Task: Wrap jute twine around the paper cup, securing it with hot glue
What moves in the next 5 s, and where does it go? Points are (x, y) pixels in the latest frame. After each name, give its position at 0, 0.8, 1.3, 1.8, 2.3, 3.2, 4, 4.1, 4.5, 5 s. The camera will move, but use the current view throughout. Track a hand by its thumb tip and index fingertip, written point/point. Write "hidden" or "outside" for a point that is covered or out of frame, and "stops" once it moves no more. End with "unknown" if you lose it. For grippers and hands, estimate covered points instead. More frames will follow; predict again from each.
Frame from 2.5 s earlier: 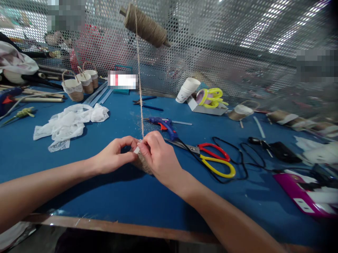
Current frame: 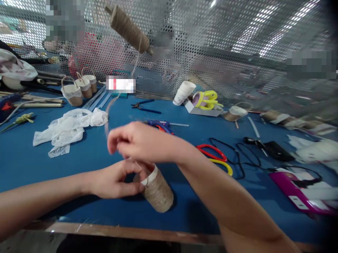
blue hot glue gun: (162, 126) (162, 126) (179, 136) (175, 155) (175, 159) (173, 164) (175, 161) (176, 160) (173, 163) (177, 155)
jute twine strand: (109, 112) (137, 103) stops
right hand: (122, 148)/(111, 157) (166, 132)/(167, 124) (172, 148)/(170, 147) (167, 159)/(165, 159) (170, 162)/(167, 166) (167, 168)/(166, 169) (169, 163)/(168, 166) (170, 162)/(169, 166) (169, 165)/(168, 171) (169, 160)/(170, 162)

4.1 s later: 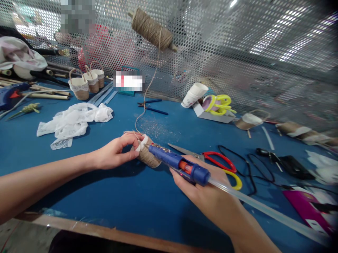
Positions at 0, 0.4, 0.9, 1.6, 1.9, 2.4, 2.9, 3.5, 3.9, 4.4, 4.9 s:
blue hot glue gun: (182, 165) (179, 169) (184, 161) (185, 162) (184, 164) (183, 168) (185, 164) (183, 168) (184, 166) (186, 159) (186, 158)

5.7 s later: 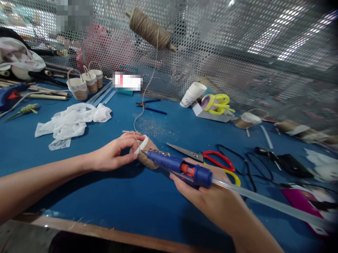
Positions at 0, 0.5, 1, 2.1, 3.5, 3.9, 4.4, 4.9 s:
blue hot glue gun: (182, 168) (179, 170) (186, 160) hidden (187, 155) (187, 133) (168, 124) (172, 127)
right hand: (177, 172)/(179, 180) (177, 174)/(177, 182) (178, 163)/(178, 170) unknown

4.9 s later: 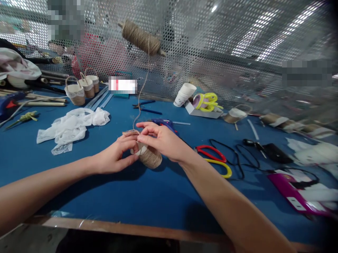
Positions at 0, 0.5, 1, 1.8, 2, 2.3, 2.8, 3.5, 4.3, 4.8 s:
twine-wrapped paper cup: (150, 155) (152, 158) (154, 161) (152, 163) (153, 162) (153, 161) (148, 161) (152, 162) (153, 163) (150, 155)
left hand: (139, 155)/(135, 158) (139, 157)/(137, 159) (139, 160)/(136, 162) (139, 161)/(137, 164) (139, 160)/(137, 162) (142, 167)/(138, 162) (145, 158)/(141, 158) (143, 160)/(139, 163) (144, 159)/(139, 163) (140, 154)/(136, 157)
right hand: (138, 138)/(140, 143) (154, 137)/(158, 140) (154, 139)/(156, 143) (154, 138)/(156, 144) (154, 138)/(156, 146) (155, 139)/(156, 145) (149, 146)/(151, 151) (152, 141)/(154, 143) (157, 117)/(157, 119) (169, 129)/(170, 126)

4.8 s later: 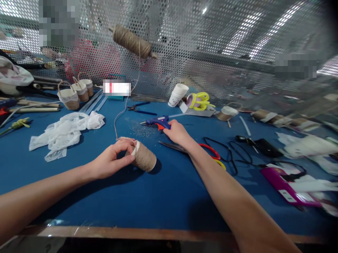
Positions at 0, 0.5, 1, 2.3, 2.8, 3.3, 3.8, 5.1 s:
blue hot glue gun: (160, 123) (177, 134) hidden (172, 154) (175, 149) (175, 150) hidden (176, 148)
right hand: (164, 130)/(164, 126) (167, 146)/(164, 142) unknown

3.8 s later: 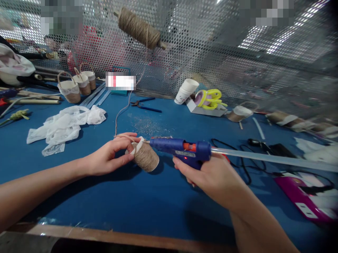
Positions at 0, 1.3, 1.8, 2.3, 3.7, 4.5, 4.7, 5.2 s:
twine-wrapped paper cup: (145, 156) (145, 156) (145, 157) (146, 156) (144, 159) (146, 159) (146, 162) (148, 165)
blue hot glue gun: hidden (183, 151) (180, 160) (183, 151) (166, 125) (167, 126) stops
left hand: (134, 155)/(132, 158) (133, 156)/(132, 159) (133, 155)/(132, 159) (133, 156)/(132, 160) (134, 158)/(131, 161) (134, 157)/(131, 161) (134, 160)/(133, 163) (134, 161)/(130, 166)

